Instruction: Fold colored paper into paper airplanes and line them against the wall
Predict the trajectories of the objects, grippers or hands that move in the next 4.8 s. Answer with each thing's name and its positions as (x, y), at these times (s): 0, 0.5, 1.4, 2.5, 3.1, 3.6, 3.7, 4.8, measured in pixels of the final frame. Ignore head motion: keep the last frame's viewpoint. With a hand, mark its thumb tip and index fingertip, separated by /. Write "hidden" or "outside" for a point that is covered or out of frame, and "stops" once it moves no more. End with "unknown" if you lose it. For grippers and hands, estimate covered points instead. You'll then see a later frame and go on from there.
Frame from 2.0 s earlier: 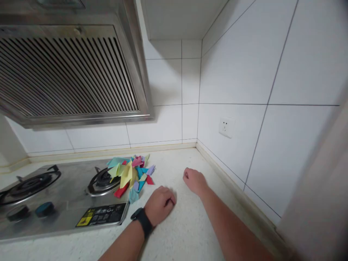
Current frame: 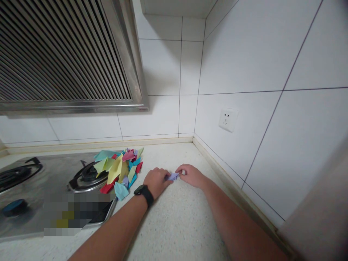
left hand: (172, 181)/(170, 177) (168, 173)/(168, 176) (174, 172)/(175, 177) (175, 174)/(175, 178) (176, 175)/(174, 177) (175, 175)/(172, 179) (174, 174)/(172, 178) (174, 177)/(174, 176)
right hand: (181, 176)/(176, 172) (178, 171)/(175, 171) (179, 165)/(179, 170) stops

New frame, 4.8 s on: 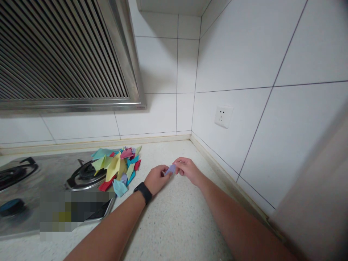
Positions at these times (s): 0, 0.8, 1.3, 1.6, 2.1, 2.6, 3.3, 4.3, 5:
small lavender folded paper: (171, 170) (174, 169) (170, 164) (172, 162) (170, 164) (172, 168) stops
left hand: (172, 173)/(172, 173) (173, 171)/(172, 172) (171, 168)/(169, 168) (171, 167)/(171, 170) (169, 165)/(170, 166) (170, 166)/(170, 168) (172, 167)/(174, 169) (170, 166)/(171, 171) (172, 169)/(172, 172)
right hand: (175, 163)/(173, 165) (179, 164)/(174, 159) (173, 166)/(173, 164) stops

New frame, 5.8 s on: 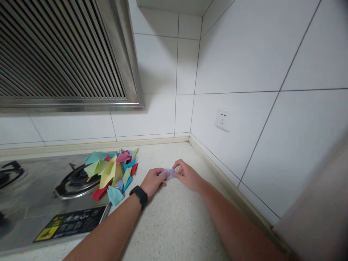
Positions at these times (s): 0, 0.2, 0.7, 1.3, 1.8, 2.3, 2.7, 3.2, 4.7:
small lavender folded paper: (170, 173) (168, 174) (186, 158) (188, 155) (190, 150) (192, 150) stops
left hand: (170, 172)/(170, 176) (169, 171)/(170, 175) (165, 165)/(167, 165) (171, 173)/(172, 172) (171, 172)/(173, 177) (171, 173)/(173, 178) (172, 173)/(173, 178) (171, 174)/(173, 179) (139, 171)/(137, 168)
right hand: (174, 174)/(174, 168) (173, 181)/(172, 177) (187, 167)/(189, 161) (181, 167)/(186, 159) (181, 159)/(187, 154) (184, 157)/(190, 154) (184, 157)/(190, 153) (184, 157)/(189, 154) (179, 170)/(177, 170)

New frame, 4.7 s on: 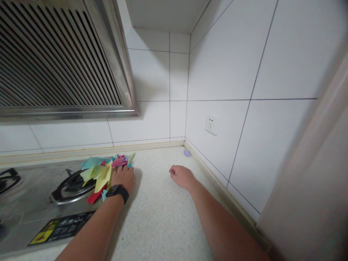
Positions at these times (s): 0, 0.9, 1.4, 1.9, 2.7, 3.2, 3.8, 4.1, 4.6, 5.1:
small red folded paper: hidden (134, 171) (139, 173) (141, 172) (159, 175) (158, 172) (159, 173) (160, 175) (162, 176) (161, 178)
left hand: (133, 175)/(132, 173) (131, 175)/(130, 175) (133, 174)/(134, 175) (137, 176)/(138, 173) (158, 180)/(160, 173) (156, 173)/(155, 168) (158, 175)/(158, 173) (158, 177)/(159, 176) (159, 178)/(160, 177) (160, 179)/(160, 180)
right hand: (172, 173)/(171, 173) (172, 173)/(171, 174) (172, 173)/(171, 174) (172, 173)/(171, 175) (167, 171)/(165, 171) (166, 174)/(165, 176) (164, 178)/(164, 181) (163, 176)/(163, 177) (163, 176)/(163, 178) (162, 178)/(161, 180)

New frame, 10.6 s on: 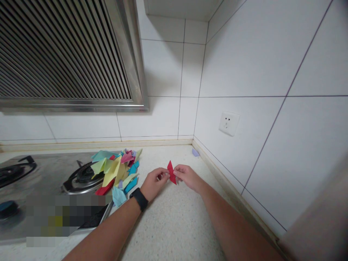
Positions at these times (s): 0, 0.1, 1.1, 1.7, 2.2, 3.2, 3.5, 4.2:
small red folded paper: (172, 173) (171, 174) (171, 174) (171, 172) (171, 173) (170, 176) (171, 178) (201, 164)
right hand: (173, 172)/(174, 175) (173, 173)/(173, 175) (173, 177)/(174, 180) (174, 174)/(176, 177) (174, 173)/(171, 176) (171, 177)/(170, 179) (172, 178)/(172, 180) (205, 167)/(203, 166)

